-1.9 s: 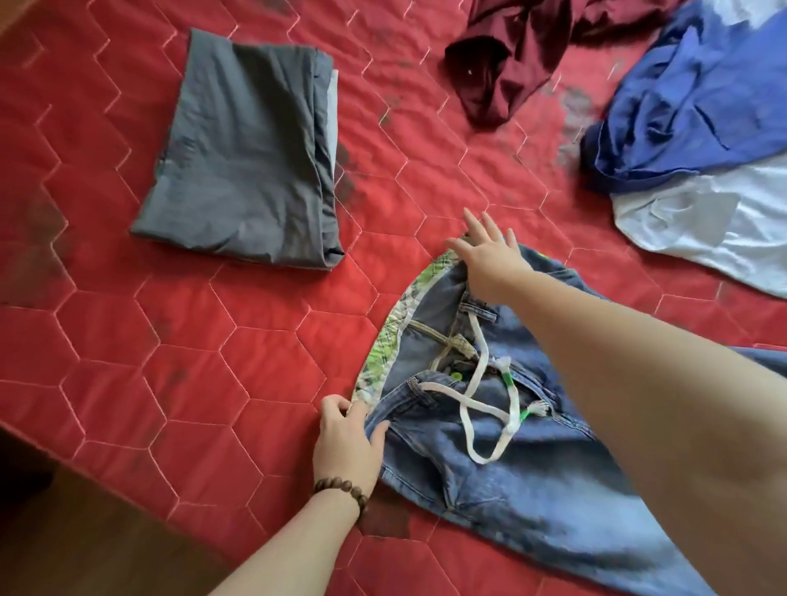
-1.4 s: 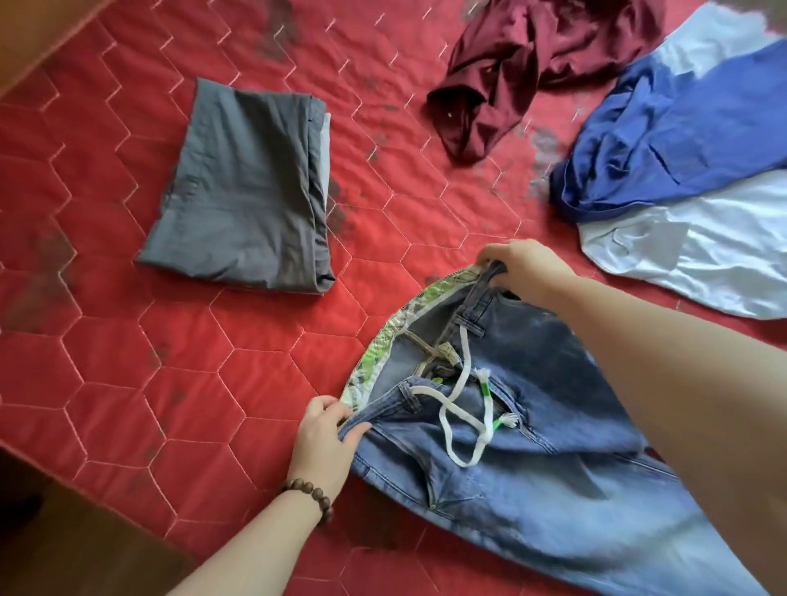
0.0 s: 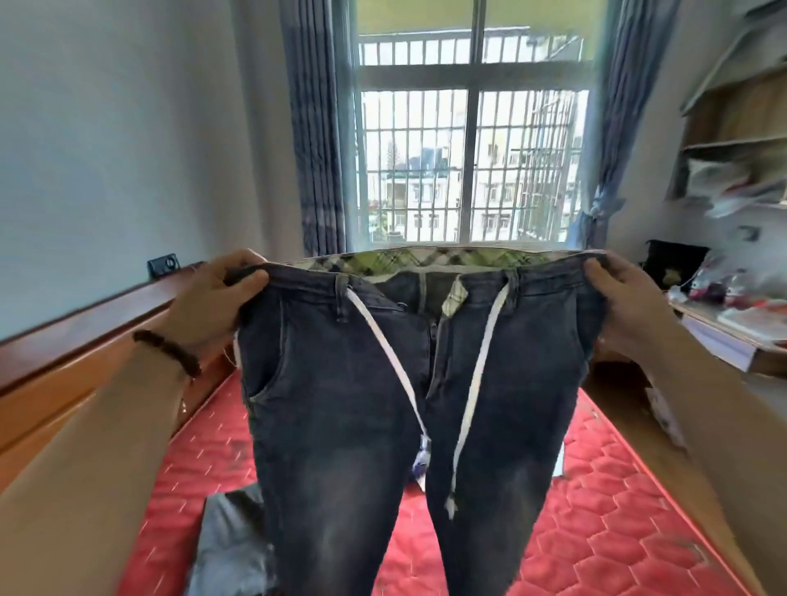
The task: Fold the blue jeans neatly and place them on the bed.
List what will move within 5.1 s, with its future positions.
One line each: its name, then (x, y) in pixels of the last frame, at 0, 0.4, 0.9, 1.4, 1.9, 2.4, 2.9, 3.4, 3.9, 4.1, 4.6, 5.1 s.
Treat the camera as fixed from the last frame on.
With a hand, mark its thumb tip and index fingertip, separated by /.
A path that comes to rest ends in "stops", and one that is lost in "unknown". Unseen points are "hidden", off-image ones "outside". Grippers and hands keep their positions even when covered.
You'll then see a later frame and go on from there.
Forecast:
blue jeans: (424, 393) (440, 427) (409, 427) (383, 421) (372, 438) (368, 467) (373, 502) (386, 523) (359, 489) (368, 480) (369, 453) (388, 443)
left hand: (269, 276)/(275, 282) (369, 287)/(368, 298) (411, 334)/(406, 307) (379, 317)/(378, 286) (344, 339)/(370, 310) (341, 371)/(371, 345) (360, 373)/(352, 366) (361, 414)/(343, 408) (352, 365)/(345, 359) (338, 346)/(326, 327) (316, 340)/(323, 334) (338, 302)/(351, 300)
right hand: (576, 261)/(567, 260) (516, 292)/(523, 302) (443, 294)/(434, 313) (442, 331)/(460, 321) (439, 339)/(460, 346) (439, 389)/(472, 389) (443, 399)/(465, 392) (435, 387)/(467, 401) (440, 416)/(462, 391) (447, 356)/(465, 329) (415, 336)/(420, 310) (452, 314)/(446, 303)

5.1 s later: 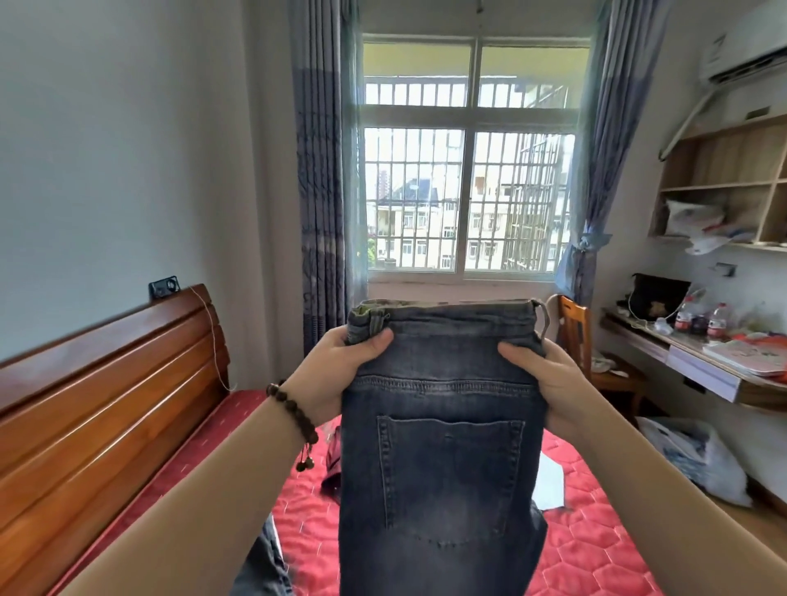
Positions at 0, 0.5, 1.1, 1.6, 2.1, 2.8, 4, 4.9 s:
blue jeans: (440, 473) (417, 488) (390, 518) (343, 555) outside (386, 570) outside outside
left hand: (391, 336)/(402, 334) (375, 288)/(377, 293) (265, 274)/(306, 297) (125, 356)/(196, 381) (238, 495)/(257, 503) (346, 447)/(350, 448) (345, 531)/(341, 526) outside
right hand: (498, 350)/(486, 338) (485, 463)/(474, 439) (453, 472)/(404, 432) (341, 431)/(347, 381) (374, 527)/(370, 493) (416, 450)/(419, 438) (393, 536)/(403, 536) outside

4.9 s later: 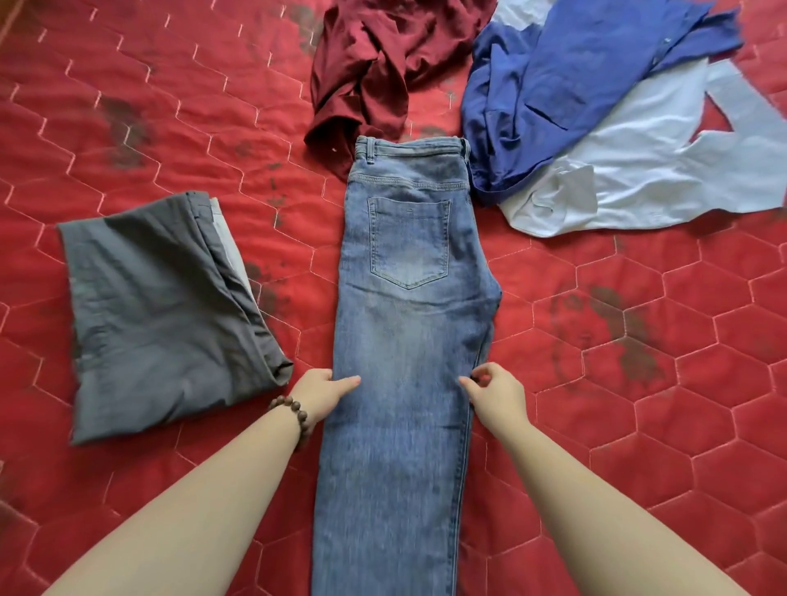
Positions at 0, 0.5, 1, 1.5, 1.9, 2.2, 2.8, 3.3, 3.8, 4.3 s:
blue jeans: (406, 369) (414, 360) (421, 371) (412, 363) (412, 353) (414, 349) (416, 353) (425, 343) stops
left hand: (359, 380)/(356, 382) (354, 377)/(355, 383) (353, 496)/(352, 498) (355, 529)/(350, 544) outside outside outside (382, 573)/(375, 518) (394, 474)/(379, 425) (404, 373)/(392, 333)
right hand: (458, 379)/(468, 379) (478, 373)/(481, 387) (444, 486)/(453, 502) (446, 525)/(452, 540) outside outside outside (399, 563)/(402, 514) (416, 457)/(434, 418) (408, 377)/(411, 342)

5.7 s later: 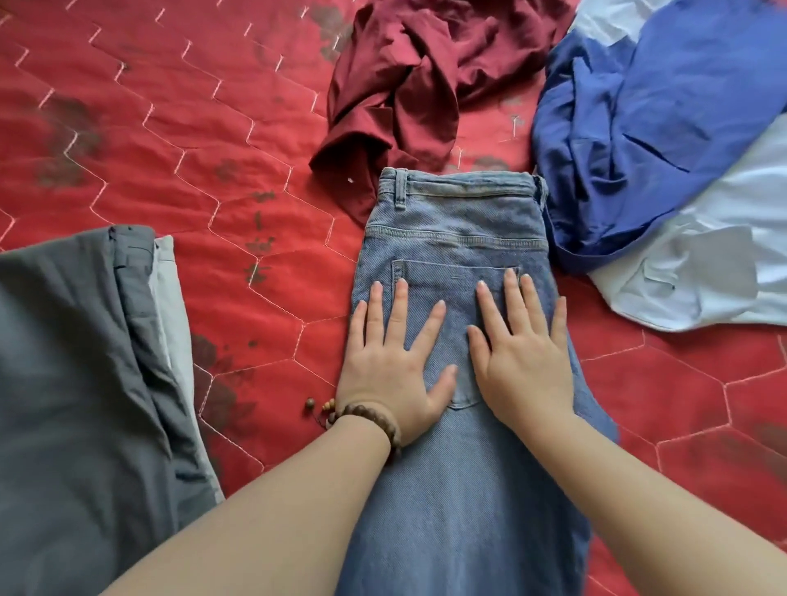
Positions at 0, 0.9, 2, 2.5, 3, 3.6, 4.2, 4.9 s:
blue jeans: (467, 424) (467, 424) (467, 424) (441, 446) (431, 511) (451, 404) (451, 412) (453, 435)
left hand: (448, 365)/(435, 302) outside outside outside unknown
right hand: (473, 328)/(485, 285) outside outside outside unknown

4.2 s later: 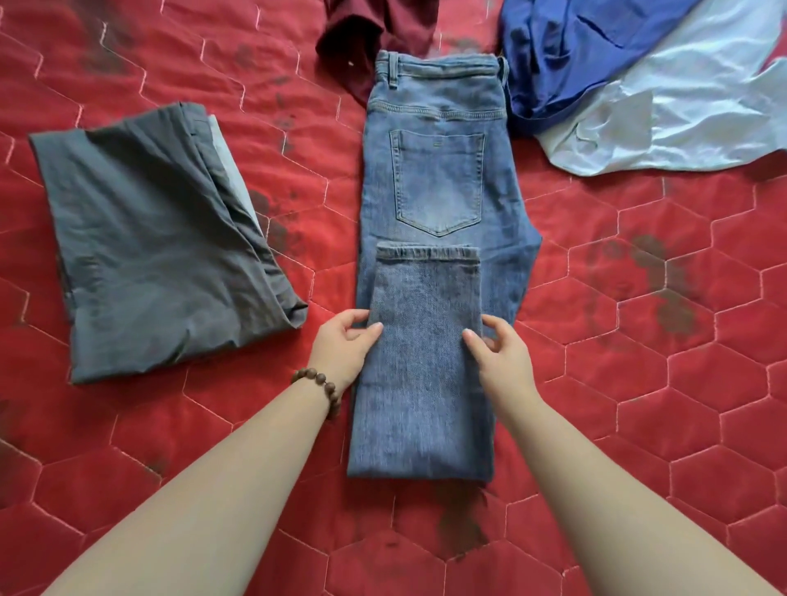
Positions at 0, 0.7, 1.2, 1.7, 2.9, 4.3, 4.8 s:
left hand: (379, 328)/(378, 320) (373, 424)/(372, 435) (394, 429)/(396, 400) (398, 404)/(381, 363) (360, 335)/(401, 311) (372, 259)/(376, 265) (357, 212)/(350, 203)
right hand: (464, 333)/(469, 323) (459, 440)/(458, 446) (436, 436)/(444, 400) (464, 394)/(491, 363) (507, 363)/(463, 332) (483, 262)/(477, 261) (485, 218)/(500, 197)

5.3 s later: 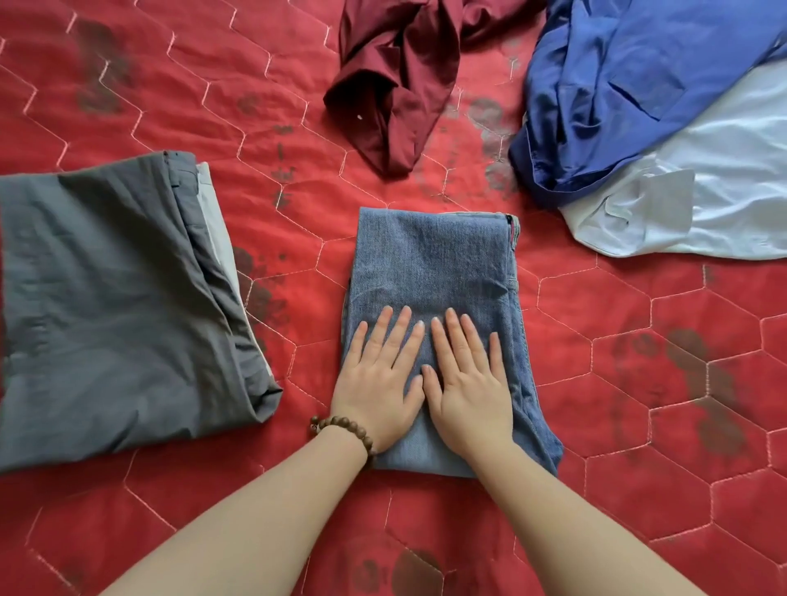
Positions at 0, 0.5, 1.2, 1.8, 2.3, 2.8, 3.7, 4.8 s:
blue jeans: (440, 338) (440, 338) (440, 338) (444, 391) (135, 354) (60, 315) outside outside
left hand: (418, 377)/(413, 326) (432, 280)/(424, 233) (401, 351)/(386, 299) (395, 377)/(384, 325) (95, 354)/(56, 280) (62, 340)/(36, 282) (105, 365)/(95, 312) (90, 242)/(57, 190)
right hand: (428, 367)/(438, 323) (438, 282)/(448, 238) (488, 396)/(491, 351) (503, 393)/(498, 338) (261, 345)/(233, 270) (183, 329)/(163, 274) (151, 350)/(158, 303) (138, 235)/(143, 183)

